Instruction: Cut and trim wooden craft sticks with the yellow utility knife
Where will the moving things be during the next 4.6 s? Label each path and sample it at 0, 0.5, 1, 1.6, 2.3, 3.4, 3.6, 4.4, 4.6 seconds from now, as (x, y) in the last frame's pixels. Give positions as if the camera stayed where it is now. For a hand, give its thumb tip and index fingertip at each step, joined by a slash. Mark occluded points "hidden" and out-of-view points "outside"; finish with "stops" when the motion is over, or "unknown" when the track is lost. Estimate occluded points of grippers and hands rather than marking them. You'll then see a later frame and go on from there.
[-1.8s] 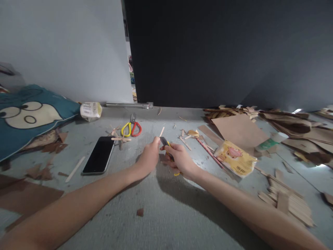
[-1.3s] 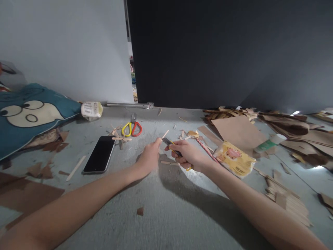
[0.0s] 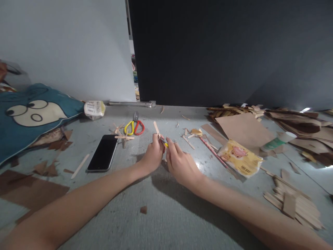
yellow utility knife: (167, 148) (169, 148) (185, 138) (187, 136) (184, 136) (194, 143) (190, 144) (187, 146) (187, 147)
wooden craft stick: (157, 131) (157, 129) (165, 131) (169, 138) (166, 147) stops
left hand: (163, 142)/(162, 141) (164, 136)/(162, 141) (168, 138)/(166, 143) (167, 137)/(166, 144) (162, 146)/(161, 152) (168, 152)/(169, 148) (166, 152)/(168, 146) (168, 153)/(168, 145) (169, 154)/(168, 145)
right hand: (168, 153)/(164, 140) (168, 149)/(161, 149) (177, 136)/(174, 135) (178, 134)/(179, 138) (188, 136)/(185, 124) (178, 136)/(173, 140) (175, 138)/(172, 141) (171, 142)/(171, 147) (171, 143)/(171, 148)

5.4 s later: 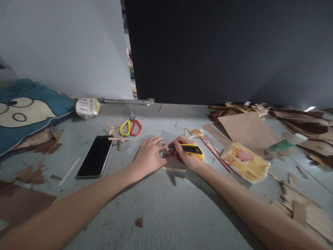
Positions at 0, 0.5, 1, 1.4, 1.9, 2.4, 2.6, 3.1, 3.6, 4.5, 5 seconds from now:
yellow utility knife: (189, 149) (191, 149) (190, 148) (190, 147) (188, 150) (185, 157) (185, 155) (193, 148) (197, 146) (190, 162) (190, 161)
wooden craft stick: (166, 147) (166, 147) (166, 146) (166, 147) (166, 149) (165, 146) (164, 143) (166, 140) (167, 139) (168, 135) (168, 135)
left hand: (169, 157)/(168, 149) (169, 156)/(167, 144) (168, 156)/(167, 144) (167, 158)/(166, 145) (169, 151)/(168, 136) (168, 141)/(159, 133) (166, 137)/(162, 131) (163, 136)/(157, 133) (165, 137)/(161, 139) (168, 141)/(165, 144) (167, 141)/(163, 146)
right hand: (172, 141)/(172, 148) (174, 140)/(174, 147) (174, 141)/(174, 147) (174, 139)/(173, 145) (171, 142)/(167, 145) (164, 154)/(167, 154) (166, 148)/(168, 154) (172, 141)/(176, 152) (177, 138)/(179, 149) (174, 151)/(169, 144) (174, 149)/(171, 143)

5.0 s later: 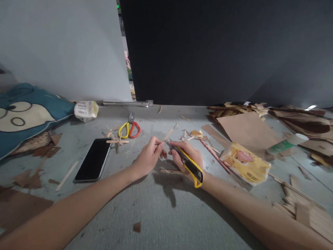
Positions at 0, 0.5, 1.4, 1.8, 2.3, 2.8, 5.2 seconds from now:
yellow utility knife: (188, 164) (188, 162) (190, 150) (188, 149) (188, 158) (183, 159) (180, 162)
wooden craft stick: (166, 138) (161, 139) (167, 147) (168, 145) (163, 138) (162, 138) hidden
left hand: (165, 143)/(162, 148) (164, 140)/(161, 151) (168, 143)/(165, 155) (169, 144)/(159, 154) (163, 138)/(158, 148) (165, 141)/(159, 148) unknown
right hand: (173, 151)/(169, 145) (173, 150)/(169, 145) (173, 139)/(175, 143) (173, 137)/(173, 141) (176, 147)/(169, 144) (170, 150)/(168, 146) (168, 150)/(169, 149)

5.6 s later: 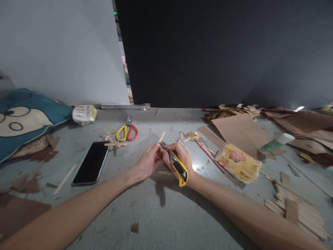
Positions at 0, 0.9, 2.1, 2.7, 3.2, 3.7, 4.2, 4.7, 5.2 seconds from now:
yellow utility knife: (176, 163) (177, 161) (183, 160) (181, 160) (175, 142) (174, 148) stops
wooden craft stick: hidden (160, 139) (158, 138) (158, 141) (158, 140) (160, 141) (164, 145) stops
right hand: (163, 152)/(165, 151) (162, 150)/(166, 150) (168, 150)/(168, 147) (166, 153)/(167, 148) (173, 143)/(176, 131) (174, 151)/(163, 146) (175, 152)/(166, 150) (174, 153)/(166, 151) (172, 152)/(164, 151)

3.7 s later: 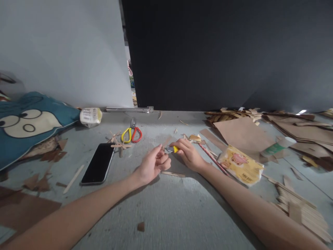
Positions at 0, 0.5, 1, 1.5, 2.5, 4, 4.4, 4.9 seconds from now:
yellow utility knife: (178, 149) (178, 150) (177, 151) (177, 150) (175, 152) (175, 154) (178, 151) (185, 146)
left hand: (164, 143)/(158, 158) (168, 146)/(160, 161) (167, 145)/(160, 161) (169, 147)/(160, 164) (166, 146)/(157, 163) (167, 148)/(161, 167) (165, 146)/(161, 163) (170, 149)/(163, 163)
right hand: (178, 153)/(167, 147) (180, 154)/(169, 151) (178, 155)/(170, 153) (176, 154)/(168, 153) (176, 155)/(168, 155) (178, 157)/(169, 157) (179, 154)/(170, 154) (176, 144)/(174, 143)

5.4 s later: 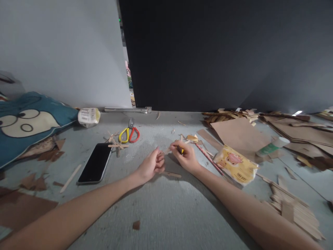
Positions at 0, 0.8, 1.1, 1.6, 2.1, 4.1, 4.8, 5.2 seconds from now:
yellow utility knife: (181, 150) (180, 142) (197, 112) (211, 157) (201, 188) (197, 195) stops
wooden craft stick: (166, 151) (166, 145) (178, 117) hidden hidden hidden hidden hidden
wooden craft stick: (171, 174) (171, 174) (171, 174) (172, 176) (167, 167) (158, 164) (172, 156) (169, 150)
wooden craft stick: hidden hidden hidden hidden hidden (281, 173) (182, 148) (184, 147)
left hand: (164, 145)/(158, 159) (161, 146)/(162, 149) (159, 145)/(159, 149) (171, 169)/(168, 166) (160, 166)/(161, 170) (153, 155)/(156, 152) (169, 154)/(166, 162) (169, 153)/(170, 152)
right hand: (171, 147)/(172, 152) (167, 144)/(170, 148) (186, 117)/(187, 117) (204, 163)/(206, 165) (200, 190)/(193, 183) (289, 177)/(282, 179) (181, 154)/(182, 161) (183, 154)/(181, 159)

